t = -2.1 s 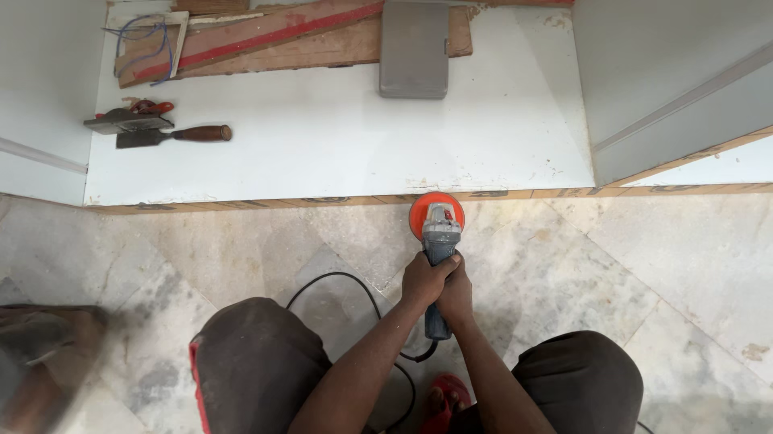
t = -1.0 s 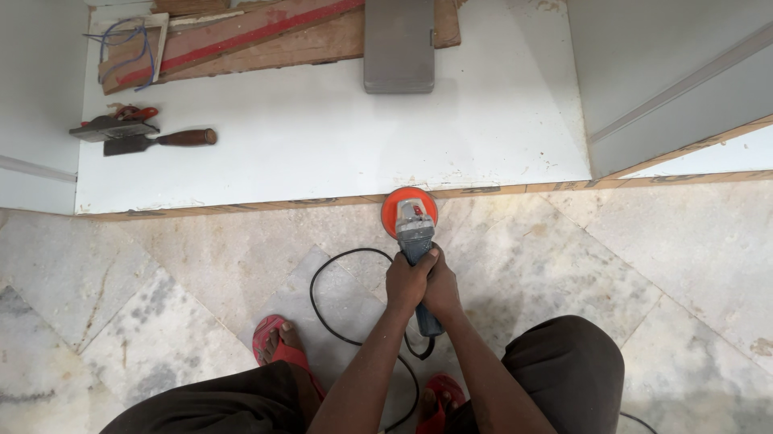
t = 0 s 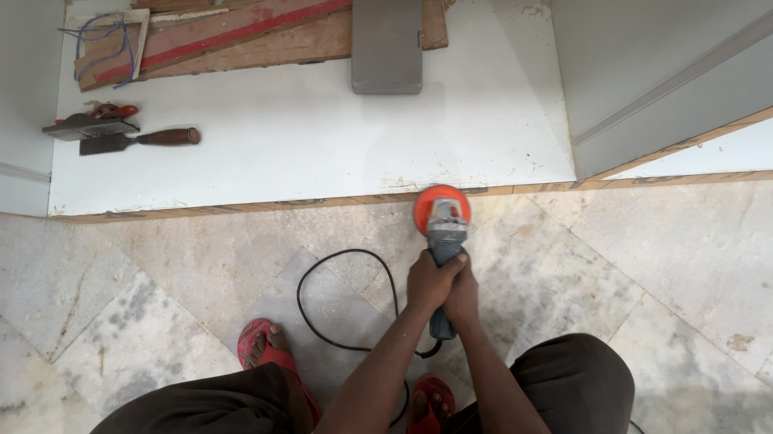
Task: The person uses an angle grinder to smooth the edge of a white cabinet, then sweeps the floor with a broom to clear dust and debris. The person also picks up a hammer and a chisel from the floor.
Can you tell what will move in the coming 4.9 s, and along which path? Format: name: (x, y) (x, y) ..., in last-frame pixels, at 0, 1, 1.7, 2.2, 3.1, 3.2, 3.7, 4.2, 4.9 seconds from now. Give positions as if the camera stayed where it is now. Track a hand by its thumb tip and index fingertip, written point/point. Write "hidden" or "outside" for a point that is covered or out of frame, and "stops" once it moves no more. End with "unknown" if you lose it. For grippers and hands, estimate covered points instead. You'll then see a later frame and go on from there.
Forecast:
angle grinder with orange disc: (444, 245) (463, 244) (481, 242) (470, 244) (480, 239) (486, 239) (526, 242) (385, 235) (296, 253)
left hand: (464, 256)/(440, 263) (484, 256)/(454, 261) (502, 256)/(469, 261) (491, 255)/(461, 261) (501, 249)/(473, 257) (508, 248)/(478, 256) (545, 255)/(508, 258) (402, 245)/(383, 254) (307, 262)/(296, 274)
right hand: (437, 270)/(460, 247) (453, 265)/(472, 249) (467, 263)/(485, 251) (462, 263)/(480, 248) (472, 262)/(488, 247) (477, 264)/(494, 249) (506, 262)/(529, 248) (376, 261)/(398, 232) (291, 281)/(314, 260)

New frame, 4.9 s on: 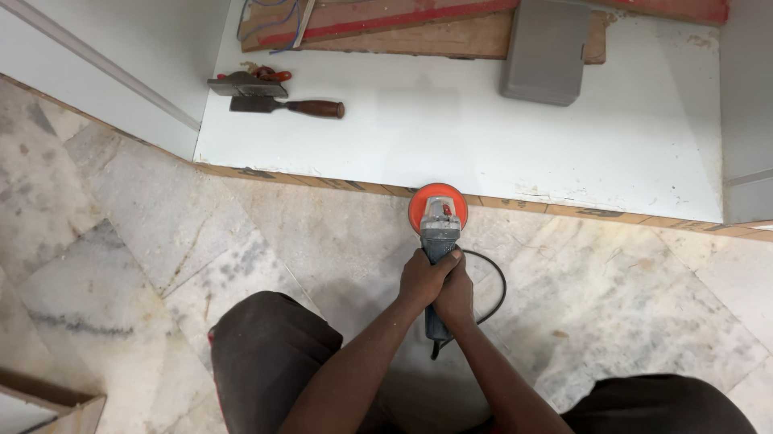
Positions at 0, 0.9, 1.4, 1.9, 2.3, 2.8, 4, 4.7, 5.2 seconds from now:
angle grinder with orange disc: (440, 242) (424, 238) (455, 246) (444, 239) (468, 246) (482, 245) (458, 235) (337, 222) (331, 222)
left hand: (459, 254)/(431, 263) (441, 244)/(421, 257) (472, 256)/(447, 266) (462, 247)/(440, 258) (487, 255)/(463, 267) (503, 255)/(475, 265) (478, 245)/(451, 256) (345, 225)/(341, 241) (337, 225)/(337, 240)
right hand: (431, 268)/(451, 252) (416, 260)/(434, 248) (445, 267)/(462, 258) (438, 264)/(453, 251) (460, 266)/(476, 255) (474, 269)/(489, 257) (447, 257)/(468, 240) (333, 246)/(353, 224) (326, 245)/(348, 225)

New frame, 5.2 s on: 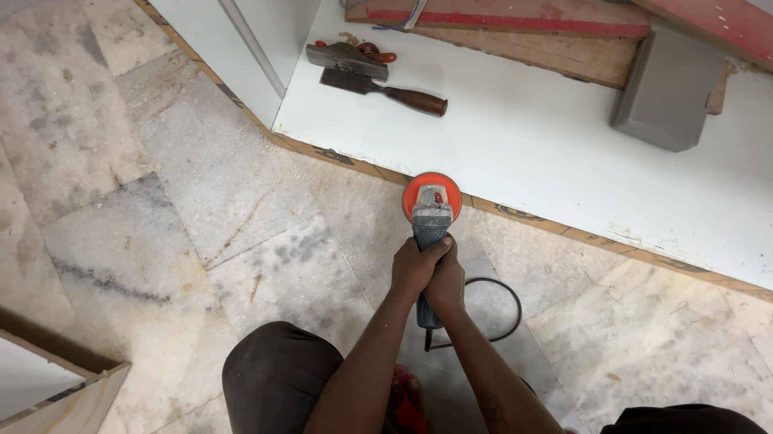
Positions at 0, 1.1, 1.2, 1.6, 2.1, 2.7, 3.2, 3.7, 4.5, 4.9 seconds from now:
angle grinder with orange disc: (431, 233) (449, 235) (426, 225) (395, 216) (410, 224) (440, 233) (463, 233) (575, 266) (659, 283) (712, 283)
left hand: (448, 240)/(432, 252) (469, 245)/(443, 254) (443, 234)/(422, 245) (411, 220)/(394, 235) (428, 230)/(408, 243) (459, 243)/(435, 255) (483, 245)/(454, 252) (555, 251)/(573, 274) (641, 267)/(646, 286) (755, 315)/(692, 297)
right hand: (423, 256)/(443, 238) (437, 257)/(458, 243) (416, 249)/(439, 232) (386, 240)/(410, 219) (404, 245)/(423, 231) (427, 258)/(450, 242) (455, 256)/(469, 238) (552, 293)/(562, 268) (629, 308)/(642, 286) (686, 319)/(684, 280)

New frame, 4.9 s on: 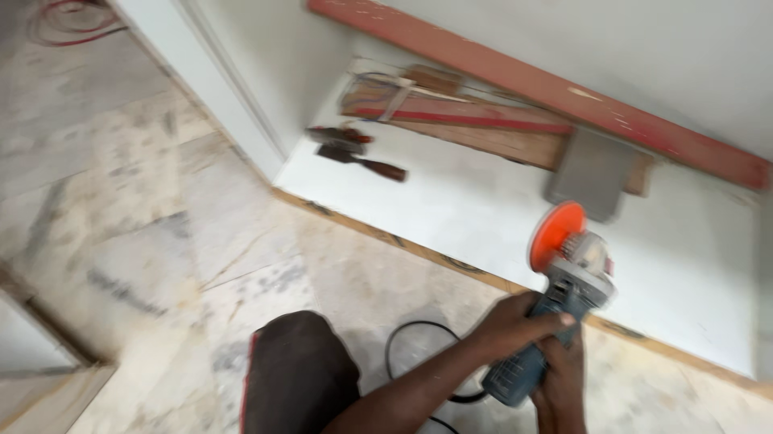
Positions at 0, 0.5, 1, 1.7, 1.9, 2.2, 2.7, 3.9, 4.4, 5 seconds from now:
angle grinder with orange disc: (559, 301) (616, 319) (675, 361) (693, 364) (612, 324) (432, 281) (236, 217) hidden hidden hidden
left hand: (570, 318)/(553, 317) (603, 340)/(593, 325) (643, 370)/(621, 359) outside/(626, 338) (578, 394)/(557, 299) (441, 352)/(401, 276) (323, 306)/(265, 251) outside unknown
right hand: (542, 332)/(550, 304) (558, 354)/(574, 307) (611, 375)/(625, 343) (631, 364)/(616, 339) (573, 330)/(554, 312) (422, 290)/(414, 285) (265, 248)/(303, 241) outside unknown

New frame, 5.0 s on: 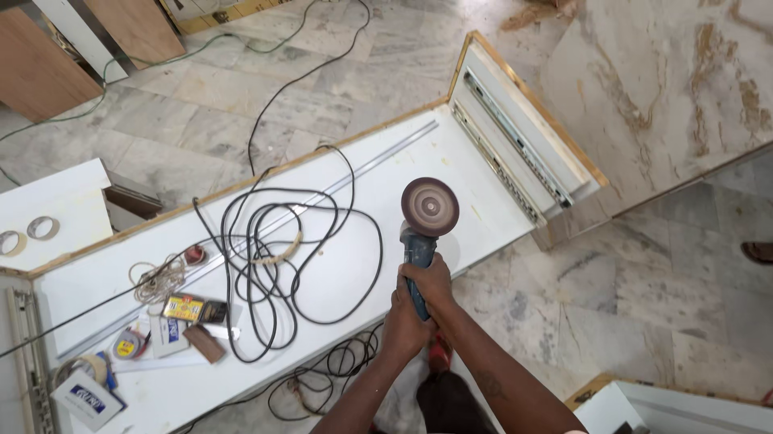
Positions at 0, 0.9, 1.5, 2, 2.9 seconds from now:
angle grinder with orange disc: (420, 245) (431, 182) (415, 188) stops
long black power cord: (326, 376) (386, 311) (338, 345) (292, 344) (218, 339)
left hand: (437, 314)/(396, 269) (411, 301)/(404, 300) (346, 352)/(338, 359) outside outside
right hand: (401, 265)/(414, 262) (417, 202)/(434, 197) (374, 284)/(365, 250) (347, 211)/(341, 216) (251, 207)/(252, 217)

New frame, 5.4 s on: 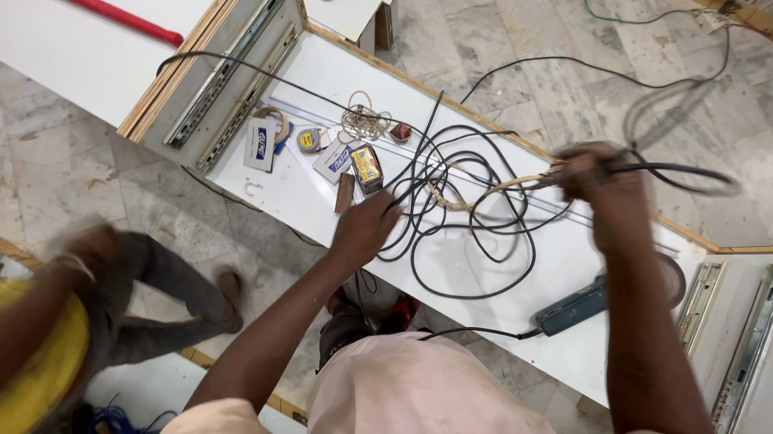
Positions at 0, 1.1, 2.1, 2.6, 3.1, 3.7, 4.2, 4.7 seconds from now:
long black power cord: (519, 187) (568, 138) (463, 198) (398, 208) (359, 165) (387, 178) (373, 175) (373, 175)
left hand: (402, 210)/(389, 209) (332, 238)/(333, 234) (416, 181)/(403, 156) (118, 206)/(114, 210) outside (371, 188)/(372, 179) (330, 210)/(337, 205) (207, 70)/(220, 68)
right hand: (575, 160)/(566, 159) (683, 120)/(681, 118) (499, 152)/(493, 135) (509, 95)/(499, 97) (517, 128)/(526, 131) (378, 132)/(392, 124) (360, 119)/(377, 107) (207, 28)/(224, 18)

